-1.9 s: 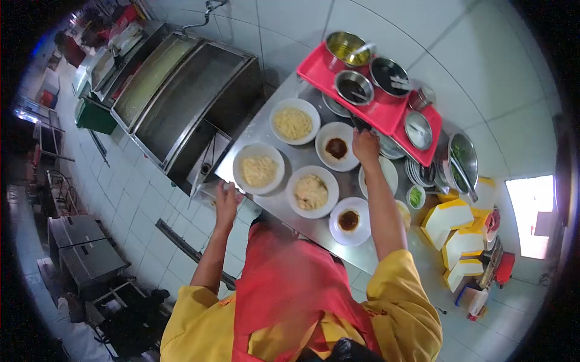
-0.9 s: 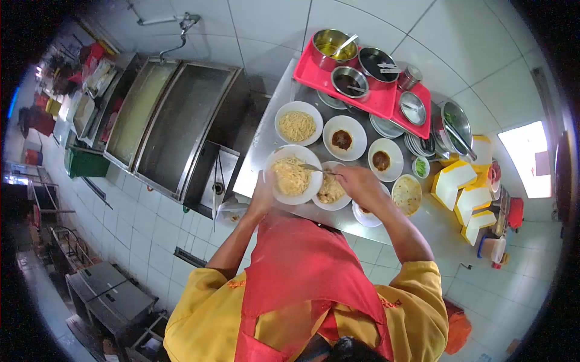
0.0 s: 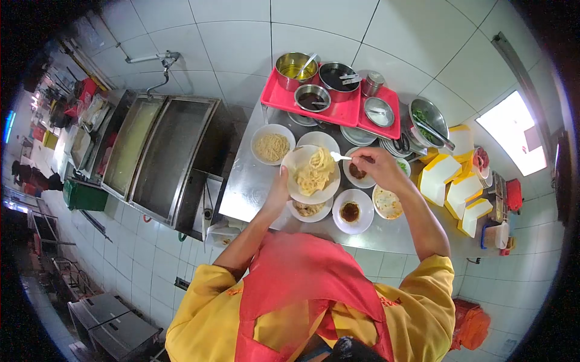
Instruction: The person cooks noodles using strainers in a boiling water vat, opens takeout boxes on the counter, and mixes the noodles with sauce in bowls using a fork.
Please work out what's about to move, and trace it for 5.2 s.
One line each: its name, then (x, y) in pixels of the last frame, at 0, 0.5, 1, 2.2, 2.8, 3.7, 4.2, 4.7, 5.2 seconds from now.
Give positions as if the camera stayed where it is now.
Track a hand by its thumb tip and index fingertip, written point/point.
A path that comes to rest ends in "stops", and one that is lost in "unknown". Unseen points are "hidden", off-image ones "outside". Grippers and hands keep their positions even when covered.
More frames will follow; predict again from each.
metal fork: (343, 157) (336, 166) (341, 161) (327, 171) (338, 150) (338, 162) (349, 148) (347, 165) (340, 172)
left hand: (283, 164)/(293, 162) (289, 161)/(293, 156) (289, 162)/(295, 160) (285, 163)/(290, 159) (283, 160)/(292, 167) (284, 159)/(297, 161) (280, 158)/(294, 161) (287, 160)/(300, 166) (295, 160)/(307, 167)
right hand: (354, 159)/(351, 160) (349, 168)/(345, 165) (352, 162)/(350, 162) (335, 171)/(333, 168) (364, 155)/(363, 154) (362, 164)/(360, 158) (368, 156)/(367, 152) (358, 165)/(353, 163) (351, 176)/(348, 173)

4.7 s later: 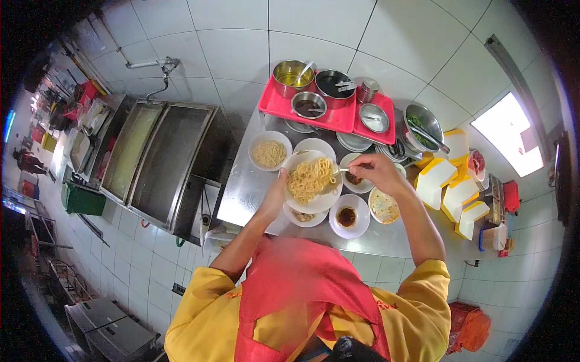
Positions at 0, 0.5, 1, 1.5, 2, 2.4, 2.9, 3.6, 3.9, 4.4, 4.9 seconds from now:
white noodle bowl: (312, 181) (315, 183) (313, 186) (312, 182) (314, 184) (303, 171) (282, 174) (306, 176) (306, 173) (315, 173) (314, 173)
metal fork: (343, 170) (336, 177) (333, 183) (368, 153) (353, 162) (357, 110) (314, 105) (328, 167) (346, 147) (334, 169) (365, 126)
left hand: (284, 166)/(297, 172) (291, 166)/(304, 173) (289, 167)/(299, 172) (284, 166)/(298, 171) (285, 169)/(300, 172) (273, 162)/(288, 161) (250, 168)/(266, 168) (278, 163)/(289, 166) (273, 162)/(290, 163) (282, 158)/(293, 157) (282, 159)/(297, 158)
right hand: (353, 170)/(348, 168) (346, 181)/(344, 178) (344, 178)/(341, 174) (373, 162)/(371, 157) (362, 162)/(360, 157) (359, 120)/(359, 117) (329, 100)/(331, 101) (338, 165)/(338, 163) (360, 146)/(360, 141) (342, 170)/(344, 167) (378, 130)/(377, 125)

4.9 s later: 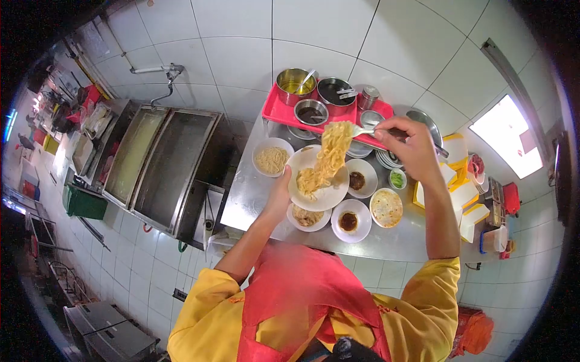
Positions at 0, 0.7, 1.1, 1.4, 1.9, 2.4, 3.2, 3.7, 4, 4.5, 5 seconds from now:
white noodle bowl: (317, 178) (307, 182) (312, 178) (310, 178) (311, 183) (311, 180) (315, 183) (314, 184) (314, 184) (322, 192) (385, 207)
metal fork: (366, 131) (341, 163) (340, 165) (339, 164) (348, 159) (338, 153) (349, 166) (344, 174) (362, 151) (340, 176) (418, 224)
left hand: (286, 164)/(300, 164) (279, 167)/(292, 167) (282, 164)/(297, 164) (280, 164)/(294, 167) (284, 168)/(297, 169) (283, 162)/(298, 164) (287, 164)/(303, 166) (286, 165)/(301, 171) (285, 165)/(300, 168) (300, 168)/(314, 175) (374, 186)/(374, 189)
right hand: (378, 135)/(377, 130) (350, 163)/(349, 162) (357, 164)/(356, 159) (362, 163)/(364, 162) (355, 162)/(353, 159) (370, 162)/(365, 153) (372, 164)/(369, 159) (353, 175)/(349, 172) (371, 154)/(367, 150) (355, 183)/(348, 173) (427, 236)/(427, 229)

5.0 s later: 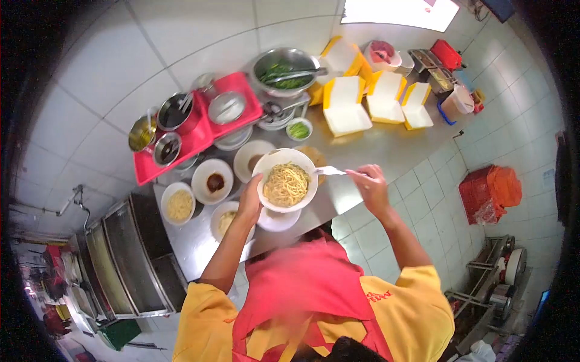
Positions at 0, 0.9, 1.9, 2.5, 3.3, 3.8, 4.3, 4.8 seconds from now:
white noodle bowl: (285, 180) (378, 96) (373, 85) (247, 208) (196, 256) stops
metal fork: (335, 171) (426, 149) (380, 104) (367, 129) (173, 150) (159, 167) (182, 200) (175, 197)
left hand: (258, 170)/(268, 169) (363, 103)/(370, 85) (365, 93)/(364, 76) (225, 229)/(225, 222) (184, 257)/(186, 253) (166, 260)/(165, 257) (156, 259)/(157, 254) (165, 204)/(174, 206)
right hand: (356, 176)/(350, 169) (433, 160)/(432, 154) (391, 113)/(384, 102) (378, 135)/(375, 131) (175, 142)/(182, 137) (164, 162)/(168, 157) (187, 194)/(191, 189) (180, 194)/(184, 191)

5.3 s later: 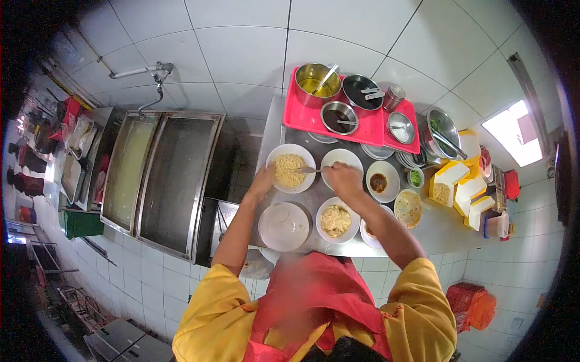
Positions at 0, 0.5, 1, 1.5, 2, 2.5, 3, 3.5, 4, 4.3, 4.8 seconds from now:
white noodle bowl: (291, 168) (327, 186) (366, 195) (378, 203) (381, 203) (386, 201) (389, 204) (382, 205) stops
metal fork: (310, 170) (344, 185) (423, 182) (421, 196) (397, 203) (430, 194) (404, 206) (441, 188) (421, 203) (429, 202) (433, 198)
left hand: (272, 160)/(274, 161) (301, 171)/(309, 173) (347, 180)/(351, 179) (362, 187)/(365, 185) (367, 187)/(364, 183) (367, 186)/(368, 184) (374, 185)/(372, 181) (366, 188)/(367, 184) (366, 189)/(368, 188) (369, 186)/(371, 184) (365, 185)/(368, 182)
right hand: (331, 174)/(330, 172) (359, 186)/(356, 182) (432, 184)/(431, 179) (434, 197)/(434, 191) (410, 200)/(408, 194) (443, 195)/(439, 190) (413, 206)/(409, 201) (447, 198)/(443, 191) (430, 206)/(425, 199) (439, 202)/(436, 195) (445, 201)/(442, 194)

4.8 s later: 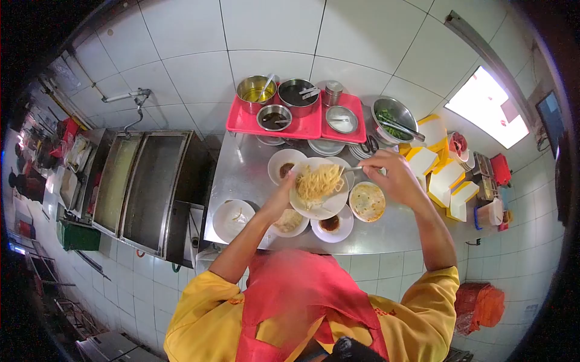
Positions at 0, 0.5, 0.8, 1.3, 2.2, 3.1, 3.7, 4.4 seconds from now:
metal fork: (353, 168) (334, 183) (344, 187) (358, 175) (335, 194) (348, 184) (345, 190) (355, 178)
left hand: (291, 170)/(303, 171) (296, 172)/(307, 174) (292, 172)/(303, 174) (293, 173)/(304, 174) (295, 172)/(306, 175) (293, 174)/(303, 176) (295, 176)/(305, 184) (292, 175)/(304, 181)
right hand: (368, 169)/(365, 163) (348, 184)/(341, 178) (365, 185)/(361, 181) (374, 179)/(372, 174) (344, 197)/(341, 192) (360, 186)/(357, 183) (361, 188)/(358, 187) (364, 178)/(359, 178)

